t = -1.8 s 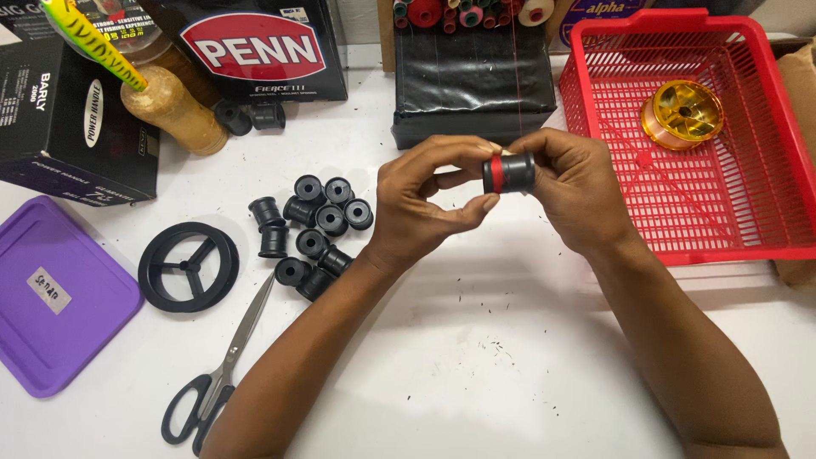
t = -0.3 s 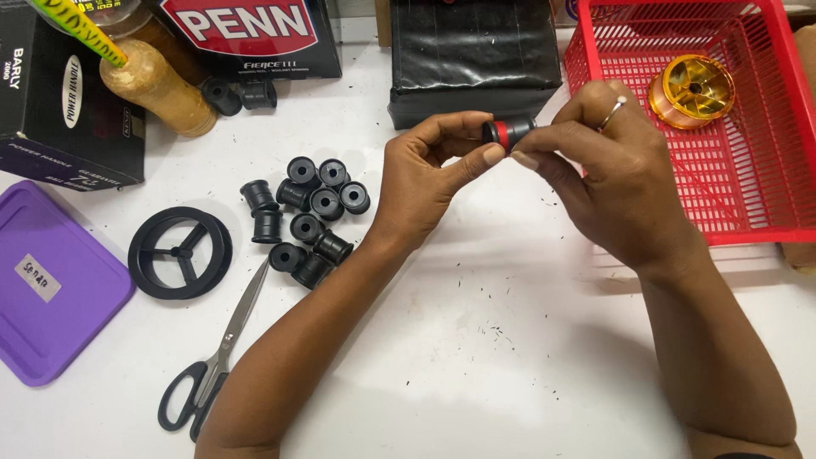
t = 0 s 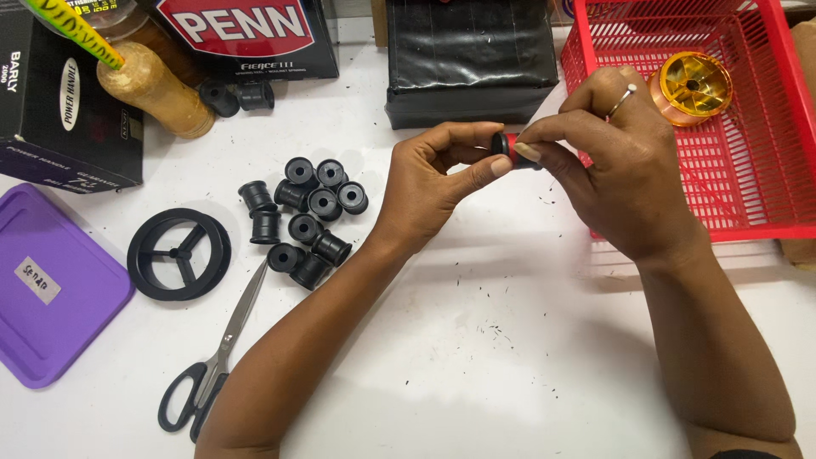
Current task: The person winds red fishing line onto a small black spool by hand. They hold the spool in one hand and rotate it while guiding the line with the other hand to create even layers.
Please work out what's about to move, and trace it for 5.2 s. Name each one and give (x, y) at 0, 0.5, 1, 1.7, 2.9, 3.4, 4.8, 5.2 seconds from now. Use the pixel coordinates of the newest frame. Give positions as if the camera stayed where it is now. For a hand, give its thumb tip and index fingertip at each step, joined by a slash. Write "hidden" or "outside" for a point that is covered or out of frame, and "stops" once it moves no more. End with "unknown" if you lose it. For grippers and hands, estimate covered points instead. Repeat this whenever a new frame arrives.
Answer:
small black spool wound with red line: (515, 150) (520, 157) (526, 158) (535, 166) (486, 108) (480, 106) (535, 162) (535, 165)
left hand: (507, 166)/(500, 130) (509, 166)/(504, 137) (514, 173)/(512, 138) (516, 185)/(521, 142) (466, 124)/(461, 89) (454, 116)/(459, 91) (520, 174)/(522, 134) (524, 179)/(521, 142)
right hand: (521, 131)/(528, 134) (521, 130)/(534, 130) (523, 129)/(538, 123) (532, 134)/(547, 125) (479, 160)/(482, 158) (484, 157)/(494, 160) (534, 133)/(547, 131) (532, 138)/(549, 132)

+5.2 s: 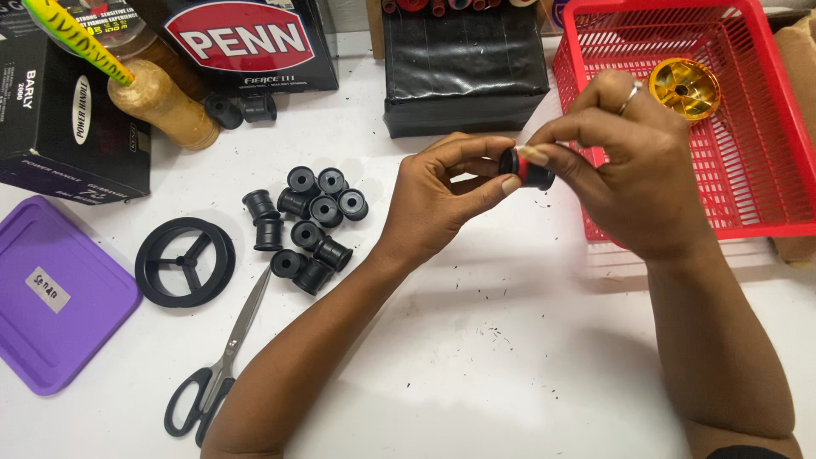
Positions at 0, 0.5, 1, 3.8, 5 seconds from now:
small black spool wound with red line: (527, 170) (526, 169) (516, 164) (495, 161) (490, 156)
left hand: (516, 183)/(513, 147) (512, 175)/(510, 152) (512, 180)/(507, 144) outside/(645, 458) (480, 167)/(487, 137)
right hand: (523, 143)/(539, 138) (533, 122)/(548, 127) (514, 122)/(522, 126) (511, 127)/(517, 137) (490, 160)/(482, 139)

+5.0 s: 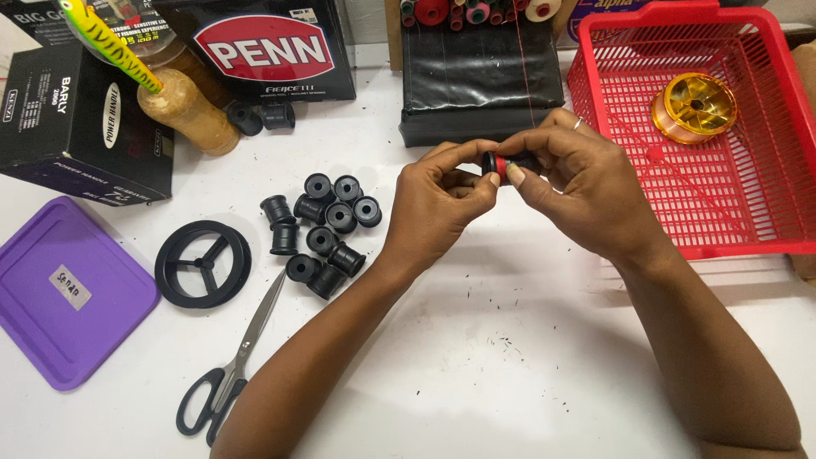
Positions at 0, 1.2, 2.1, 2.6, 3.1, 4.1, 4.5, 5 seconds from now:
small black spool wound with red line: (506, 168) (509, 164) (506, 164) (513, 174) (511, 184) (517, 186) stops
left hand: (496, 179)/(503, 149) (495, 190)/(497, 136) (495, 177)/(497, 142) (509, 180)/(509, 163) (504, 177)/(500, 166) (506, 175)/(503, 169) (504, 175)/(502, 167) (507, 182)/(506, 156)
right hand: (506, 173)/(499, 152) (519, 169)/(532, 115) (519, 161)/(525, 129) (520, 190)/(504, 183) (529, 176)/(523, 175) (523, 152)/(538, 147) (526, 158)/(537, 144) (517, 154)/(534, 145)

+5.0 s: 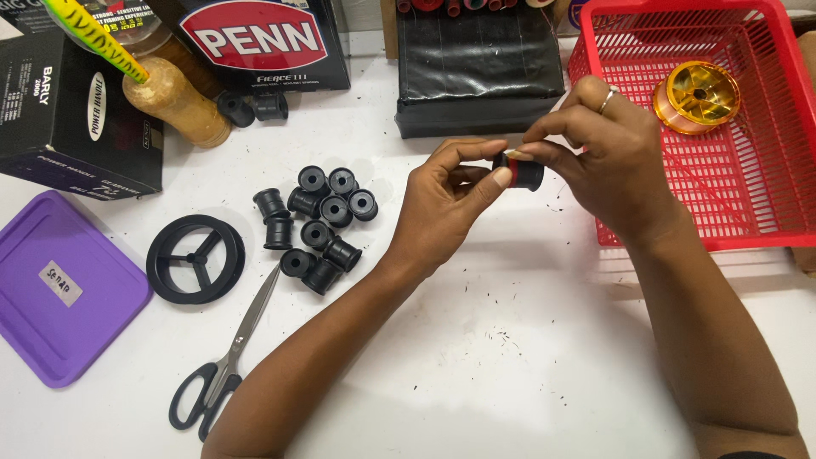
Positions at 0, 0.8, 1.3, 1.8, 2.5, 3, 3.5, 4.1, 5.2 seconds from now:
small black spool wound with red line: (519, 172) (482, 177) (485, 174) (480, 177) (482, 178) (491, 187) (472, 162) (471, 170) (481, 226)
left hand: (505, 174)/(505, 147) (473, 190)/(468, 154) (476, 182)/(469, 150) (476, 187)/(469, 152) (479, 192)/(468, 157) (487, 200)/(475, 167) (467, 177)/(453, 144) (462, 182)/(450, 151) (473, 237)/(466, 205)
right hand: (516, 144)/(533, 135) (483, 150)/(493, 155) (480, 151)/(491, 152) (472, 155)/(481, 156) (476, 147)/(485, 153) (485, 150)/(490, 155) (475, 175)/(473, 180) (480, 218)/(479, 217) (481, 202)/(483, 202)

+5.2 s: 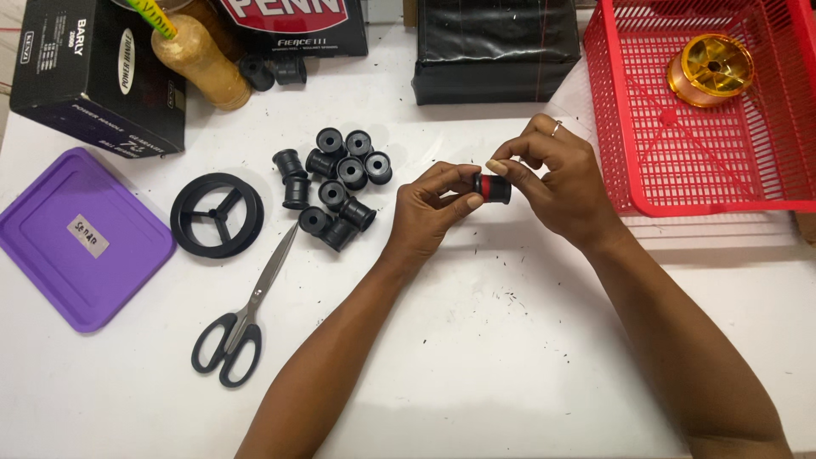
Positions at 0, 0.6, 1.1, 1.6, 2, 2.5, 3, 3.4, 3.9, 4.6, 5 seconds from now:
small black spool wound with red line: (492, 189) (498, 173) (502, 170) (503, 139) (520, 101) (514, 94) (515, 94) (527, 111) (531, 147) (538, 153) (520, 118)
left hand: (484, 198)/(478, 168) (491, 188)/(487, 151) (489, 184)/(488, 145) (492, 156)/(486, 114) (504, 120)/(495, 78) (499, 109)/(489, 72) (500, 103)/(492, 74) (514, 122)/(507, 86) (517, 159)/(523, 124) (518, 171)/(523, 126) (503, 136)/(498, 90)
right hand: (494, 161)/(496, 161) (494, 139)/(497, 140) (496, 139)/(498, 140) (496, 132)/(502, 138) (508, 123)/(506, 131) (510, 131)/(505, 127) (527, 124)/(520, 121) (541, 115)/(536, 116) (537, 123)/(548, 123) (541, 114)/(542, 111) (513, 127)/(512, 128)

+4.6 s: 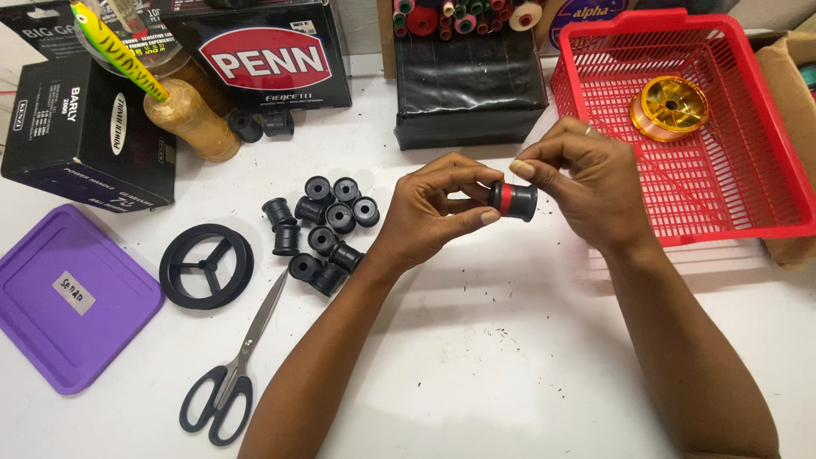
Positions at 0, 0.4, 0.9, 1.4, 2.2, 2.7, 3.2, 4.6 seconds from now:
small black spool wound with red line: (514, 200) (495, 168) (486, 152) (506, 172) (526, 204) (485, 153) (504, 170) (535, 224)
left hand: (497, 218)/(498, 176) (481, 185)/(473, 143) (474, 167)/(460, 129) (491, 187)/(487, 151) (509, 219)/(510, 179) (469, 170)/(457, 130) (489, 188)/(483, 150) (521, 241)/(522, 192)
right hand: (514, 163)/(515, 160) (490, 174)/(489, 175) (492, 195)/(491, 191) (520, 182)/(527, 183) (520, 166)/(524, 168) (484, 196)/(480, 193) (517, 192)/(528, 192) (528, 148)/(531, 152)

